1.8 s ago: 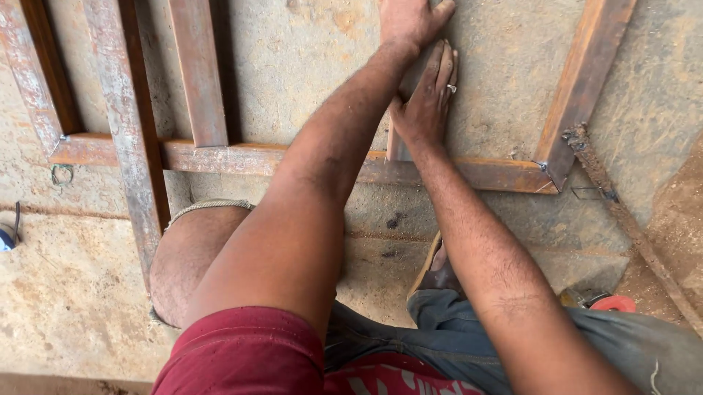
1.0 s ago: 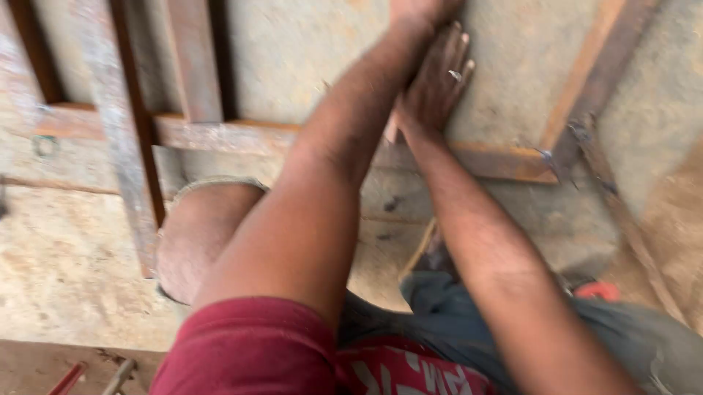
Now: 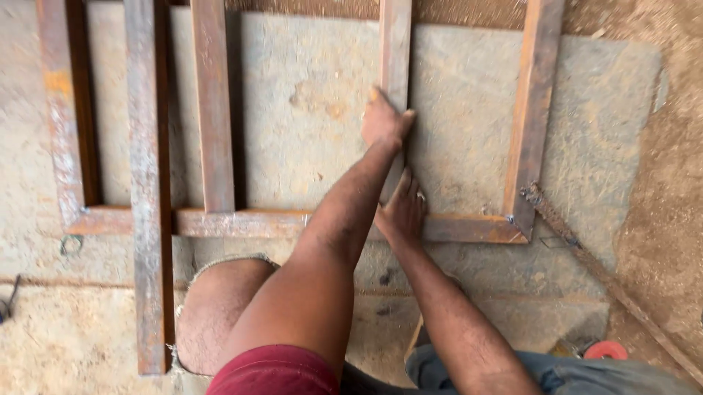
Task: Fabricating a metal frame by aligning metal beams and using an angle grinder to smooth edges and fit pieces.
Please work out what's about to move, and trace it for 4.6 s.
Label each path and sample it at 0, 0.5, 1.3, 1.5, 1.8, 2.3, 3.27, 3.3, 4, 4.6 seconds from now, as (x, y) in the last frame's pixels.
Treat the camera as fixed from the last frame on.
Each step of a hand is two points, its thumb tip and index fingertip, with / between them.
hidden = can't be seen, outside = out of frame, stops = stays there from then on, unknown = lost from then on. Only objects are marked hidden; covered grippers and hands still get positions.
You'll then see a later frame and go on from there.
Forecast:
rusty rectangular steel tube: (395, 49) (390, 23) (393, 77) (438, 74) (538, 108) (510, 127) (389, 190) (393, 198) (444, 192) (444, 192)
yellow angle grinder with red disc: (591, 351) (591, 351) (591, 351) (591, 351) (591, 351) (591, 351) (591, 351) (591, 351) outside outside
left hand: (413, 111)/(370, 83) (408, 112)/(364, 86) (409, 106)/(401, 113) (463, 91)/(450, 95) (540, 55)/(519, 69) (522, 84)/(500, 92) (347, 168)/(318, 163) (362, 178)/(337, 168) outside/(578, 377) outside
right hand: (366, 192)/(411, 168) (366, 196)/(404, 169) (379, 212)/(391, 184) (416, 177)/(435, 148) (527, 245)/(569, 202) (634, 344)/(662, 302) (518, 303)/(542, 296) (526, 316)/(549, 313) (598, 392)/(620, 381) outside

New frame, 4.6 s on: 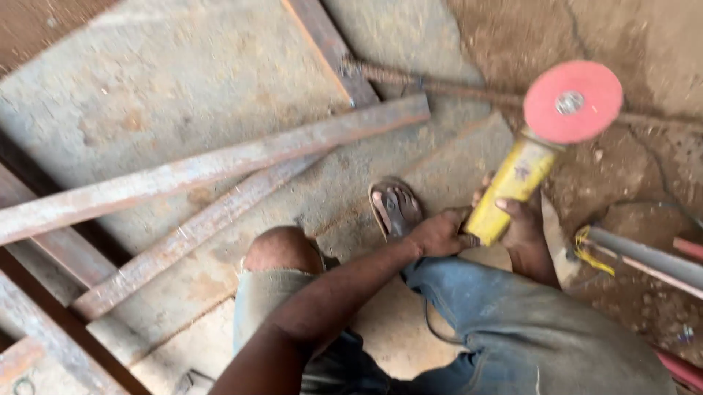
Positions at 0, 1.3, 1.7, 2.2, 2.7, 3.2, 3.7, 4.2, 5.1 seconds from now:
rusty rectangular steel tube: (187, 173) (215, 177) stops
yellow angle grinder with red disc: (523, 170) (452, 173) (454, 170) (451, 166) (459, 178) (455, 173) (455, 171) (452, 162) (451, 161)
left hand: (479, 251)/(478, 219) (233, 202)/(213, 164) (234, 203)/(214, 167) stops
right hand: (496, 205)/(499, 174) (451, 212)/(466, 162) (451, 210)/(467, 160) (449, 205)/(464, 158) (456, 217)/(468, 172) (452, 213)/(467, 163) (452, 213)/(466, 161) (449, 204)/(463, 152) (448, 202)/(463, 152)

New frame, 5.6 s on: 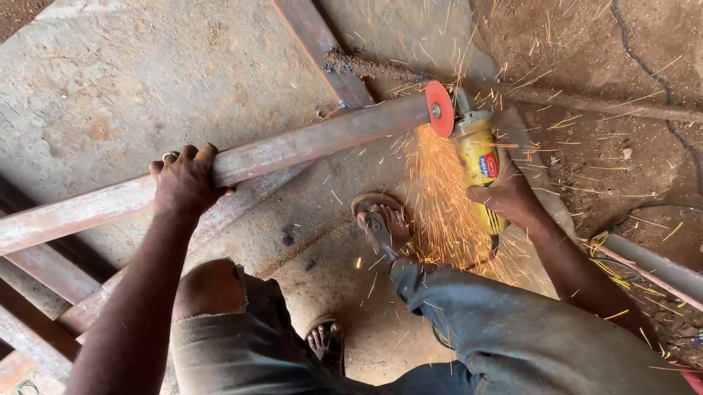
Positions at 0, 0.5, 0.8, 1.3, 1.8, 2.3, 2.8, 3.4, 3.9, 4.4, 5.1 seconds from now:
rusty rectangular steel tube: (209, 173) (201, 177) (208, 183) (208, 181) (209, 182) (207, 185) (208, 186) (205, 195) stops
yellow angle grinder with red disc: (477, 151) (494, 156) (495, 165) (483, 165) (478, 161) (481, 159) (482, 153) (504, 166) (495, 172) (489, 167) (489, 157)
left hand: (234, 196)/(214, 155) (244, 195)/(222, 157) (240, 193)/(220, 169) (238, 186)/(221, 166) (238, 190)/(222, 167) (236, 190)/(221, 169) (240, 192)/(223, 171) (242, 200)/(236, 161) (255, 206)/(236, 162) stops
right hand: (467, 192)/(487, 135) (479, 192)/(496, 146) (484, 201)/(501, 149) (476, 203)/(497, 145) (472, 200)/(493, 144) (474, 197)/(490, 143) (473, 192)/(488, 142) (490, 203)/(505, 151) (487, 211)/(502, 157) (483, 208)/(500, 153) (484, 198)/(500, 147)

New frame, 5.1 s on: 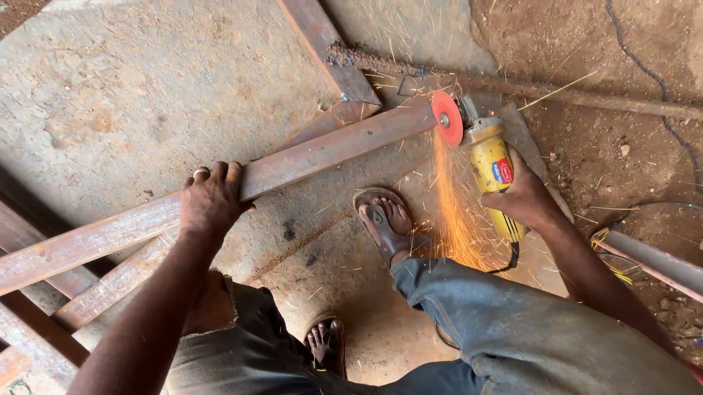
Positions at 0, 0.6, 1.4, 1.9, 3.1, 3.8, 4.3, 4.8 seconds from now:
rusty rectangular steel tube: (209, 195) (205, 199) (207, 200) (200, 199) (202, 198) (202, 197) (197, 202) (190, 198)
yellow angle grinder with red disc: (489, 159) (483, 152) (484, 150) (507, 161) (484, 152) (485, 144) (513, 169) (522, 171)
left hand: (257, 208)/(236, 166) (256, 211)/(236, 167) (259, 210)/(237, 166) (250, 211)/(226, 175) (254, 204)/(225, 176) (254, 201)/(227, 176) (249, 203)/(227, 175) (430, 245)/(440, 224)
right hand: (485, 200)/(500, 148) (479, 193)/(498, 142) (481, 191)/(494, 145) (496, 196)/(512, 142) (477, 192)/(499, 134) (478, 184)/(499, 129) (500, 197)/(512, 155) (502, 202)/(515, 163)

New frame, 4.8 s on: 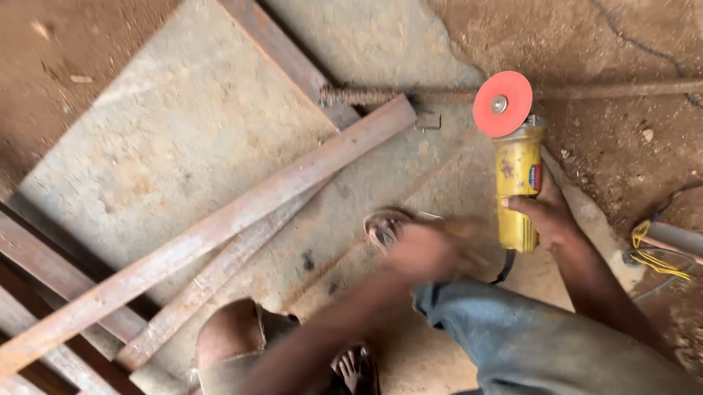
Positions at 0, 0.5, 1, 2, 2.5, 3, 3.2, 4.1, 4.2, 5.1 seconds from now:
rusty rectangular steel tube: (203, 236) (203, 236) (173, 259) (125, 304) (97, 59) (33, 87) (29, 91) (62, 96) (67, 93) (187, 132)
yellow angle grinder with red disc: (517, 167) (534, 178) (509, 196) (418, 194) stops
left hand: (437, 252)/(445, 230) (461, 242)/(469, 235) (221, 260)/(189, 217) (198, 275)/(191, 246) (160, 120)/(140, 95) (117, 63)/(120, 83) (116, 74)/(116, 94) (101, 87)/(119, 84) (108, 78)/(127, 78) (219, 124)/(211, 126)
right hand: (506, 200)/(514, 159) (529, 198)/(513, 173) (494, 211)/(504, 191) (411, 189)/(368, 148) (394, 167)/(383, 104) (208, 206)/(206, 143) (193, 217)/(190, 159) (193, 218)/(181, 160) (207, 213)/(181, 142) (193, 192)/(180, 131)

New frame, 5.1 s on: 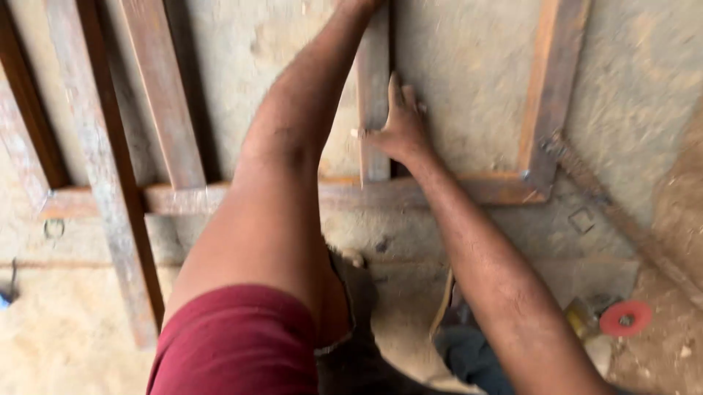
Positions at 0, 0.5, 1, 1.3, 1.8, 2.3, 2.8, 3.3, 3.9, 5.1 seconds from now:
rusty rectangular steel tube: (375, 60) (376, 90) (373, 74) (373, 74) outside outside (326, 94) stops
rusty rectangular steel tube: (160, 71) (160, 71) (160, 71) (160, 71) (160, 71) (160, 71) (160, 71) (149, 63) outside (125, 72)
right hand: (353, 124)/(392, 68) (357, 154)/(395, 98) (435, 137)/(441, 128) (407, 150)/(416, 142) (374, 179)/(416, 129) (375, 173)/(414, 135) (497, 120)/(490, 116) (467, 133)/(464, 133) (436, 169)/(438, 152) (322, 236)/(318, 200)

